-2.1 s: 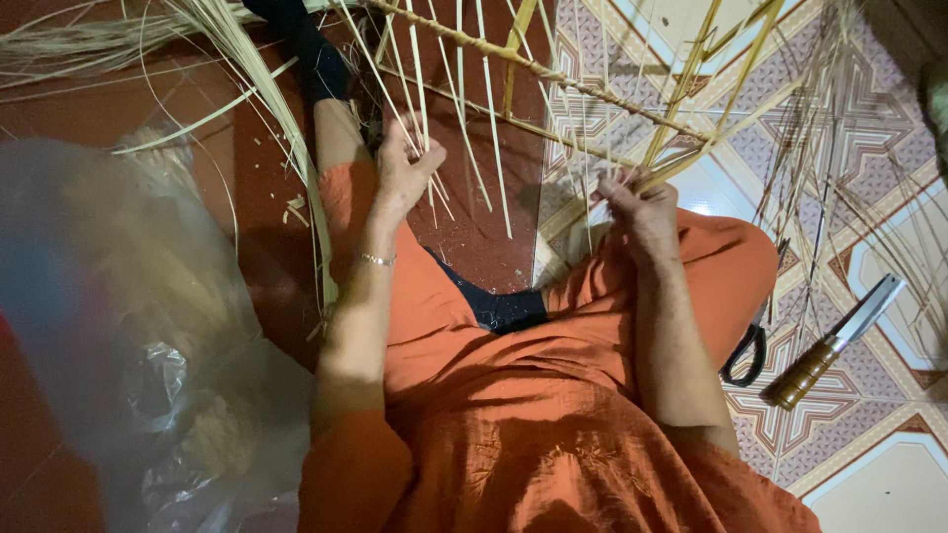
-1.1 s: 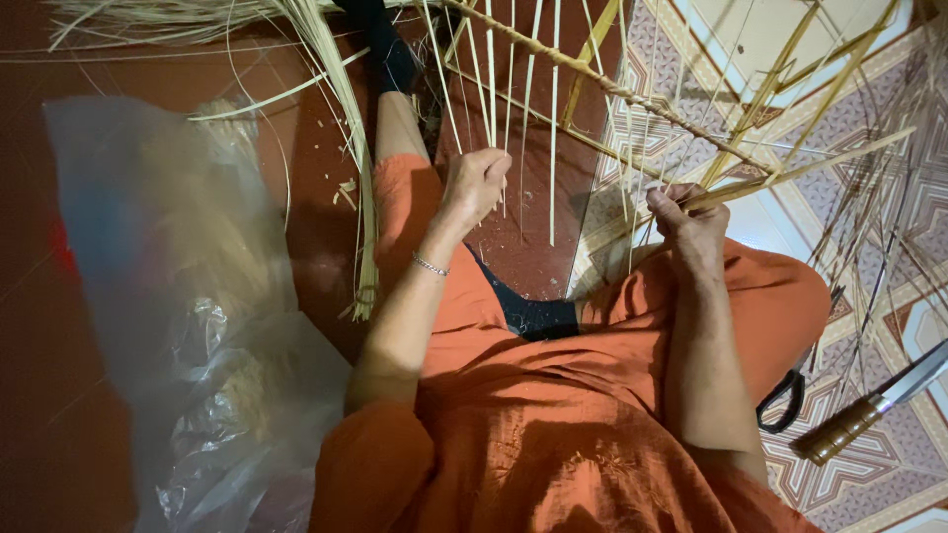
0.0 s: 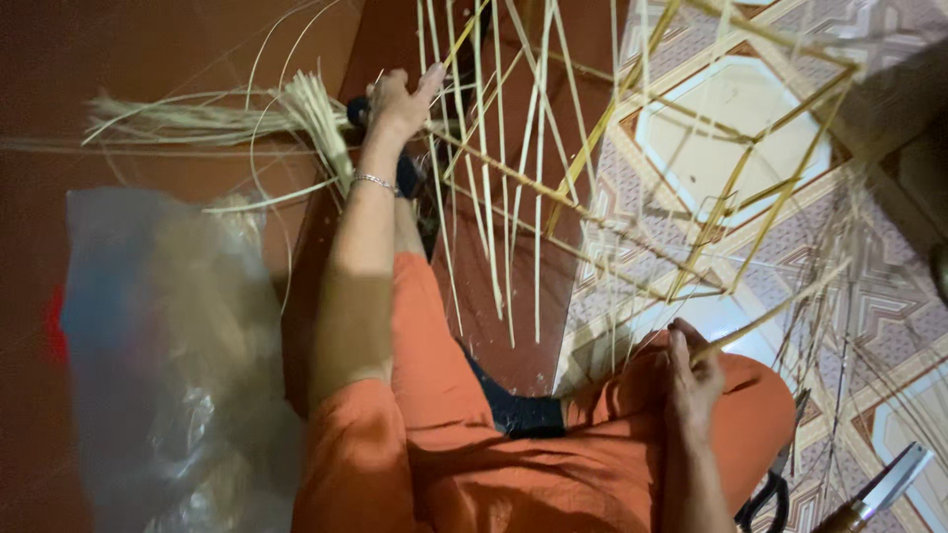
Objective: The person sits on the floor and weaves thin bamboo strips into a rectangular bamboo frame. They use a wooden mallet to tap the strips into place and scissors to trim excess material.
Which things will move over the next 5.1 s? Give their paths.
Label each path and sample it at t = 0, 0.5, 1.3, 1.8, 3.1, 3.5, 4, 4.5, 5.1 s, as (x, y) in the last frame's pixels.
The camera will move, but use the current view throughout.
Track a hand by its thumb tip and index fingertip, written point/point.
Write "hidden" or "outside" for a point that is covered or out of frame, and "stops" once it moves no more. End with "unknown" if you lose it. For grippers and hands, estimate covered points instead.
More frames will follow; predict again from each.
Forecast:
rectangular bamboo frame with attached strips: (630, 133) (634, 130) (654, 122) (646, 113) (659, 124) (651, 112) (647, 108) (650, 105) (642, 108)
flat tan bamboo binding strip: (767, 315) (871, 281) (717, 210) (631, 171) (739, 228) (751, 157) (720, 127) (705, 130) (718, 59)
left hand: (442, 68)/(415, 84) (478, 62)/(455, 75) (600, 49)/outside (716, 72)/outside (704, 87)/(711, 77) (706, 97)/(704, 89) (695, 98)/(707, 84) (686, 105)/(715, 90) (697, 112)/(708, 86)
right hand: (678, 337)/(678, 329) (765, 284)/(771, 276) (761, 257)/(784, 239) (693, 228)/(710, 186) (798, 285)/(787, 273) (798, 191)/(788, 199) (730, 140)/(725, 147) (718, 117)/(720, 110) (742, 62)/(745, 49)

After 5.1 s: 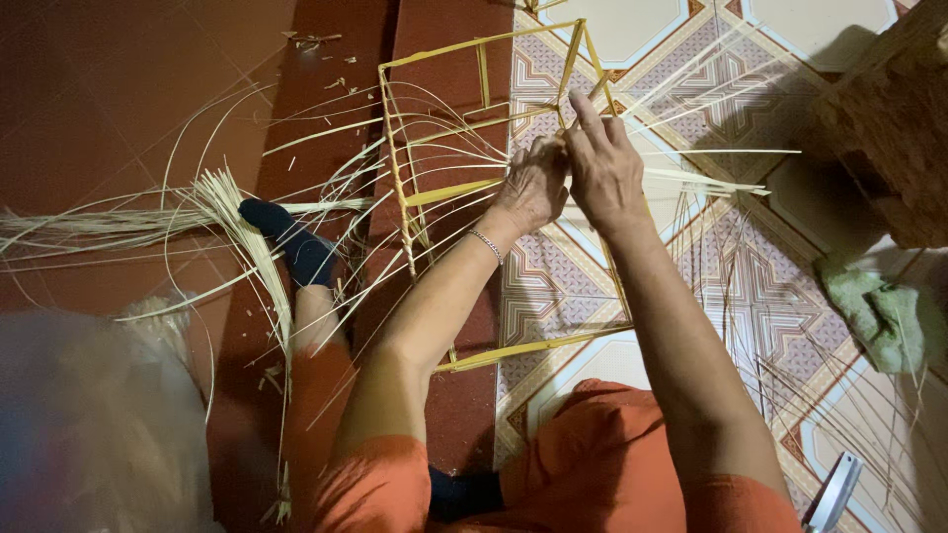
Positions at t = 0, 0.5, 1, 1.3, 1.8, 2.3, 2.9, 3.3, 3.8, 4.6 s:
rectangular bamboo frame with attached strips: (511, 185) (510, 186) (510, 188) (510, 185) (516, 186) (514, 188) (519, 227) (513, 236) (508, 231) (479, 189)
flat tan bamboo binding strip: (566, 136) (595, 128) (580, 137) (574, 142) (574, 158) (569, 168) (558, 174) (558, 174) (552, 159) (536, 140)
bunch of thin bamboo strips: (718, 281) (718, 281) (718, 281) (718, 281) (718, 281) (718, 281) (718, 281) (718, 281) (718, 281) (786, 297)
left hand: (561, 182)/(567, 158) (564, 162)/(574, 137) (553, 157)/(579, 127) (565, 157)/(575, 137) (562, 142)/(558, 152) (552, 136)/(543, 146) (488, 371)/(488, 369) (423, 381)/(426, 362) (365, 311)/(380, 326) (323, 272)/(334, 291)
right hand: (576, 145)/(574, 135) (589, 134)/(617, 123) (580, 148)/(588, 135) (579, 146)/(590, 133) (592, 154)/(593, 151) (611, 190)/(615, 196) (709, 301)/(717, 293) (659, 305)/(655, 295) (665, 346)/(715, 315) (753, 344)/(763, 353)

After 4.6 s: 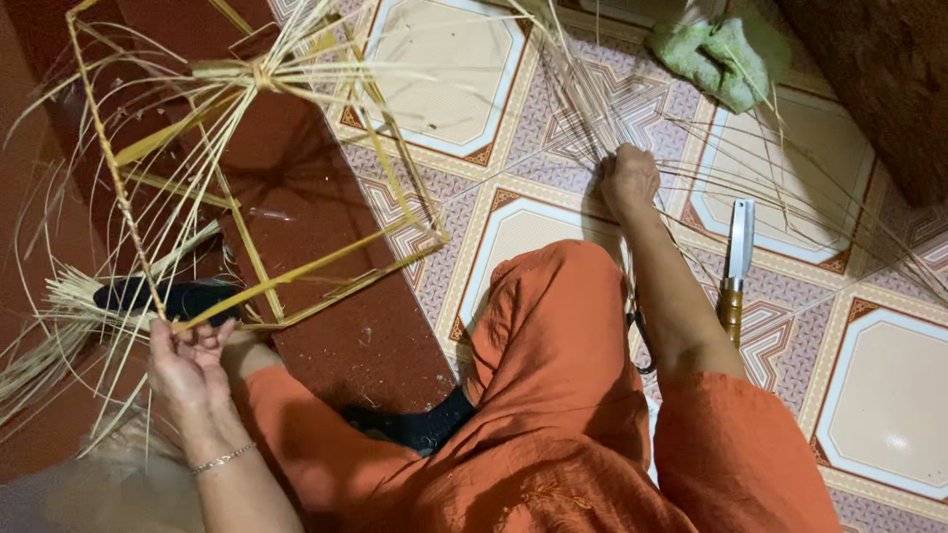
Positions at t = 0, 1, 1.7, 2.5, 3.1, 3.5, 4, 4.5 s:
rectangular bamboo frame with attached strips: (252, 155) (249, 161) (247, 171) (229, 209) stops
flat tan bamboo binding strip: (262, 73) (266, 95) (264, 97) (260, 109) stops
bunch of thin bamboo strips: (585, 96) (576, 110) (637, 96) (354, 239) (274, 281) (251, 289) (411, 273) (490, 286)
left hand: (151, 321)/(177, 331) (159, 325)/(190, 337) (180, 326)/(180, 318) (353, 386)/(329, 349) (369, 386)/(357, 388) (360, 388)/(361, 376) (390, 385)/(396, 383) (410, 408)/(408, 404)
right hand: (605, 155)/(618, 157) (589, 175)/(601, 171) (653, 136)/(638, 155) (385, 267)/(373, 242) (322, 396)/(310, 370) (334, 395)/(327, 388) (381, 344)/(375, 340) (499, 245)/(489, 258)

